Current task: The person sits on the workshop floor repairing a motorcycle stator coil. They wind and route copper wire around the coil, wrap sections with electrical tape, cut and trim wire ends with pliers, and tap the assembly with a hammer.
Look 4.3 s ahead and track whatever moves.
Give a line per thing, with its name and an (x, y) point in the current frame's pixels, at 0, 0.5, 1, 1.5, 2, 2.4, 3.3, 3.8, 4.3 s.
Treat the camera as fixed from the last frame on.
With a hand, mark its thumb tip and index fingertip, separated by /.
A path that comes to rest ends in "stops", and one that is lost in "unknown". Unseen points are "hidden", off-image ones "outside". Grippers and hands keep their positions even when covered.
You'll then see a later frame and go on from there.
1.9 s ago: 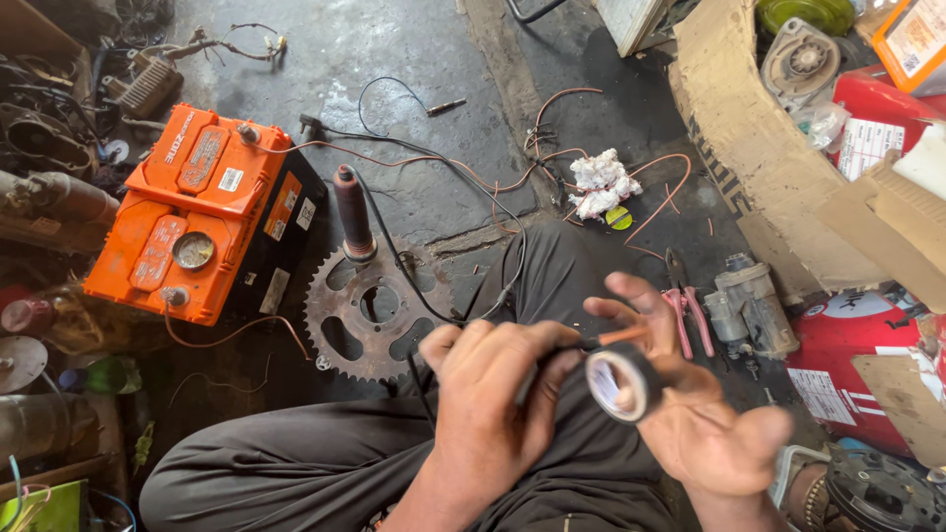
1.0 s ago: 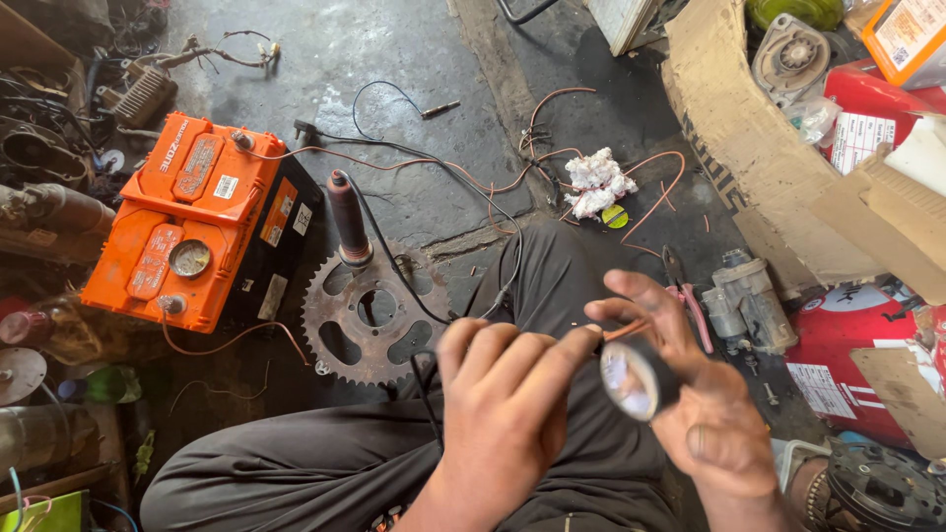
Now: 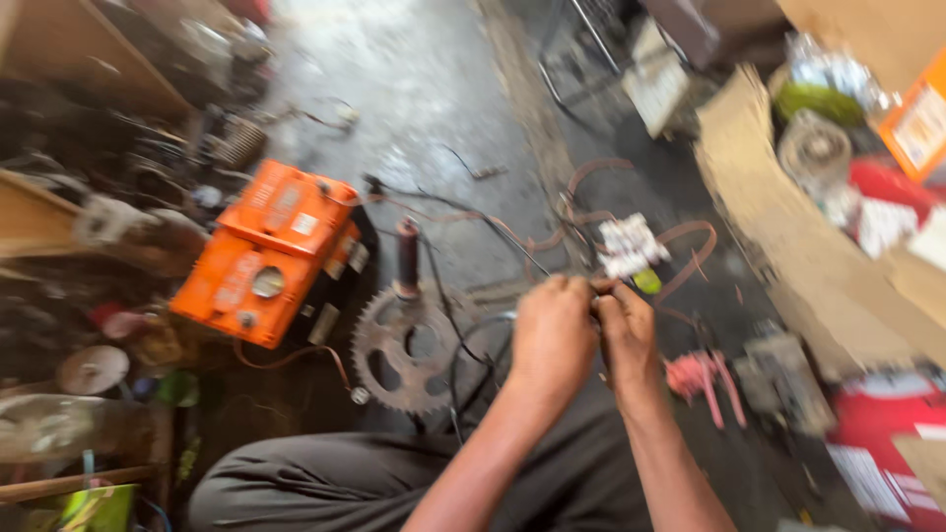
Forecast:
black electrical tape roll: (638, 373) (651, 378) (659, 381) (649, 347) stops
pink-handled pliers: (712, 369) (712, 369) (712, 369) (712, 369) (704, 362) (723, 373) (582, 447) (584, 472) (565, 484)
black stator cable with orange wire ends: (594, 296) (606, 264) (460, 428) outside (528, 486) (479, 465) (502, 452) (497, 467) (497, 528)
left hand: (577, 307)/(579, 300) (601, 269)/(604, 265) (472, 438)/(476, 416) outside/(544, 528) (544, 487)/(535, 478) (497, 460)/(488, 447) (524, 440)/(506, 430) (522, 451)/(509, 439) outside/(522, 516)
right hand: (595, 295)/(581, 290) (828, 444)/(786, 440) (641, 372)/(654, 339) (666, 314)/(691, 307) (677, 382)/(710, 352) (725, 393)/(726, 369) outside/(574, 453) outside/(567, 471) (548, 481)/(555, 460)

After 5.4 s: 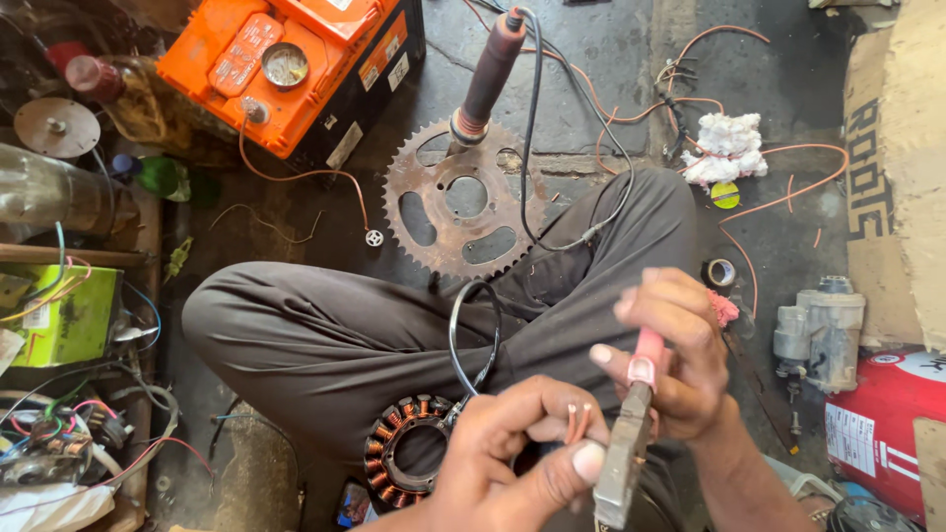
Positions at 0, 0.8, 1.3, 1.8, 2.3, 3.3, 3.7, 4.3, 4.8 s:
pink-handled pliers: (637, 399) (602, 375) (602, 378) (703, 318) (685, 374) (641, 377) (657, 373) (652, 384) (646, 394)
black stator cable with orange wire ends: (562, 439) (539, 356) (535, 357) (543, 391) (587, 331) (543, 317) (569, 352) (581, 361) (574, 421)
left hand: (591, 453)/(593, 439) (592, 380)/(529, 378) (599, 380)/(523, 389) (580, 364)/(532, 392) (599, 336)/(603, 320) (573, 319)/(562, 312) (595, 355)/(581, 347) (605, 369)/(597, 349) (605, 447)/(586, 426)
right hand: (601, 370)/(606, 354) (618, 480)/(585, 435) (640, 496)/(577, 436) (670, 419)/(660, 350) (701, 435)/(673, 362) (641, 455)/(616, 406) (663, 474)/(639, 373) (635, 458)/(622, 373) (606, 407)/(612, 363)

